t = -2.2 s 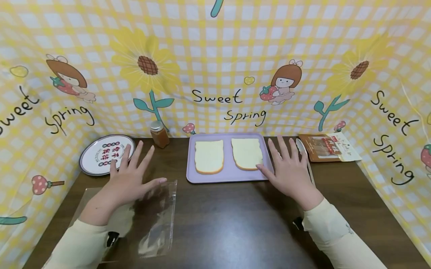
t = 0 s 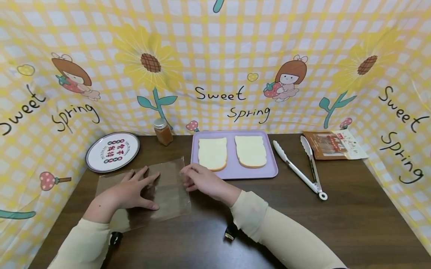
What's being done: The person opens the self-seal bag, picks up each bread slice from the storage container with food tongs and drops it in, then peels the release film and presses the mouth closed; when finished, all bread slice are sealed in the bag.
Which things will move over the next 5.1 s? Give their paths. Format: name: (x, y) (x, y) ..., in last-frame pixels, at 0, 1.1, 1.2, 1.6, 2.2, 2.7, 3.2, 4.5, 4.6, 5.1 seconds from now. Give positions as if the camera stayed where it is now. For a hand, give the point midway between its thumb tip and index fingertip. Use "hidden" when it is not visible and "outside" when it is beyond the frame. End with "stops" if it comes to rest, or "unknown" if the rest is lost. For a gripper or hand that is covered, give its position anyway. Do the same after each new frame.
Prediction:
left hand: (154, 188) (157, 188) (155, 187) (133, 191) (136, 190) (134, 189) (132, 185) (133, 174) (139, 173) (158, 170)
right hand: (176, 170) (161, 169) (161, 168) (163, 162) (179, 155) (165, 177) (166, 174) (161, 173) (159, 173) (158, 168)

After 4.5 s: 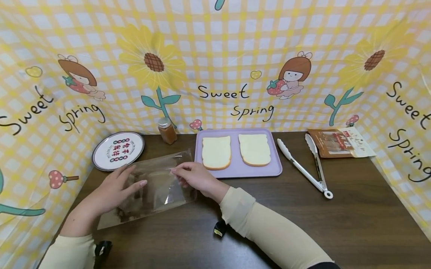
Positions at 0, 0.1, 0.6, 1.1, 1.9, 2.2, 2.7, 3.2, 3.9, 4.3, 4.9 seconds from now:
left hand: (137, 172) (144, 171) (162, 168) (163, 168) (161, 166) (160, 166) (160, 166) (160, 166) (157, 166) (156, 167) unknown
right hand: (165, 172) (163, 172) (162, 167) (162, 166) (177, 161) (197, 152) (231, 142) (269, 138) (303, 139) (301, 151) (298, 159)

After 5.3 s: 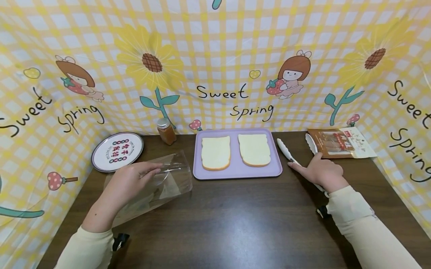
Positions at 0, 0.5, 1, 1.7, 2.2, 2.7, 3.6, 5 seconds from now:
white food tongs: (310, 164) (309, 158) (309, 157) (302, 149) (289, 154) (259, 162) (228, 173) (229, 165)
right hand: (297, 158) (299, 156) (299, 151) (293, 142) (278, 147) (250, 159) (219, 169) (222, 158)

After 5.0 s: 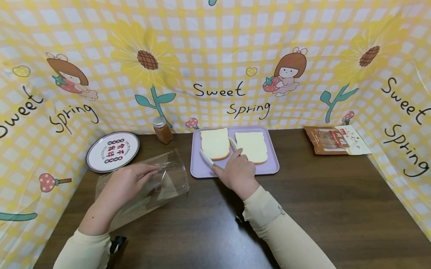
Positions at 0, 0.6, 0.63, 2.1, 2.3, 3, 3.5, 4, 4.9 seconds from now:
clear self-seal plastic bag: (145, 189) (146, 189) (145, 189) (147, 190) (148, 190) (146, 191) (144, 194) (142, 198) (137, 202)
white food tongs: (227, 164) (225, 163) (224, 163) (237, 164) (240, 165) (246, 168) (249, 175) (249, 185) (247, 184)
white bread slice: (215, 144) (214, 143) (215, 143) (221, 142) (221, 143) (214, 152) (213, 164) (206, 185) (202, 190)
left hand: (151, 169) (153, 170) (153, 170) (155, 170) (155, 170) (153, 171) (150, 174) (150, 179) (145, 185)
right hand: (220, 157) (217, 156) (217, 156) (230, 159) (232, 160) (235, 165) (238, 173) (233, 183) (230, 184)

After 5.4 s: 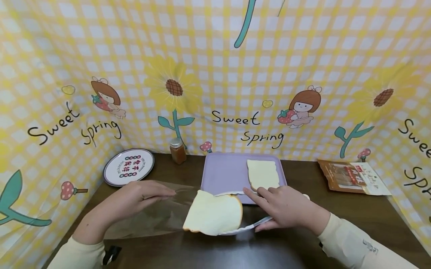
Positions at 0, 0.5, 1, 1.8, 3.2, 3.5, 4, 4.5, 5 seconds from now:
clear self-seal plastic bag: (151, 213) (156, 209) (156, 211) (158, 211) (164, 210) (164, 210) (167, 212) stops
white food tongs: (258, 209) (260, 205) (261, 204) (257, 207) (248, 204) (248, 204) (245, 206) (243, 206) (239, 207)
white bread slice: (213, 214) (215, 210) (218, 210) (215, 213) (205, 209) (205, 209) (203, 210) (201, 209) (198, 209)
left hand: (163, 197) (166, 198) (168, 200) (171, 200) (178, 202) (178, 203) (180, 202) (181, 200) (183, 198)
right hand: (242, 208) (244, 205) (245, 205) (242, 208) (233, 205) (233, 205) (231, 206) (228, 207) (225, 208)

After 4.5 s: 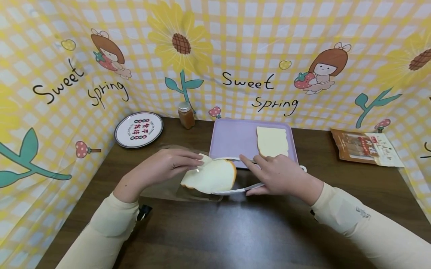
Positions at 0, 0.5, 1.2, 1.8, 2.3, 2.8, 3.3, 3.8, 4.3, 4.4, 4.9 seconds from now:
white food tongs: (251, 175) (247, 176) (241, 176) (238, 176) (235, 176) (231, 175) (227, 175) (223, 175) (215, 176) (213, 176) (211, 178)
white bread slice: (209, 176) (206, 176) (203, 178) (200, 177) (197, 176) (194, 176) (192, 175) (189, 176) (183, 178) stops
right hand: (236, 175) (233, 176) (228, 177) (225, 176) (220, 175) (218, 175) (216, 175) (211, 175) (204, 176) (202, 176) (201, 178)

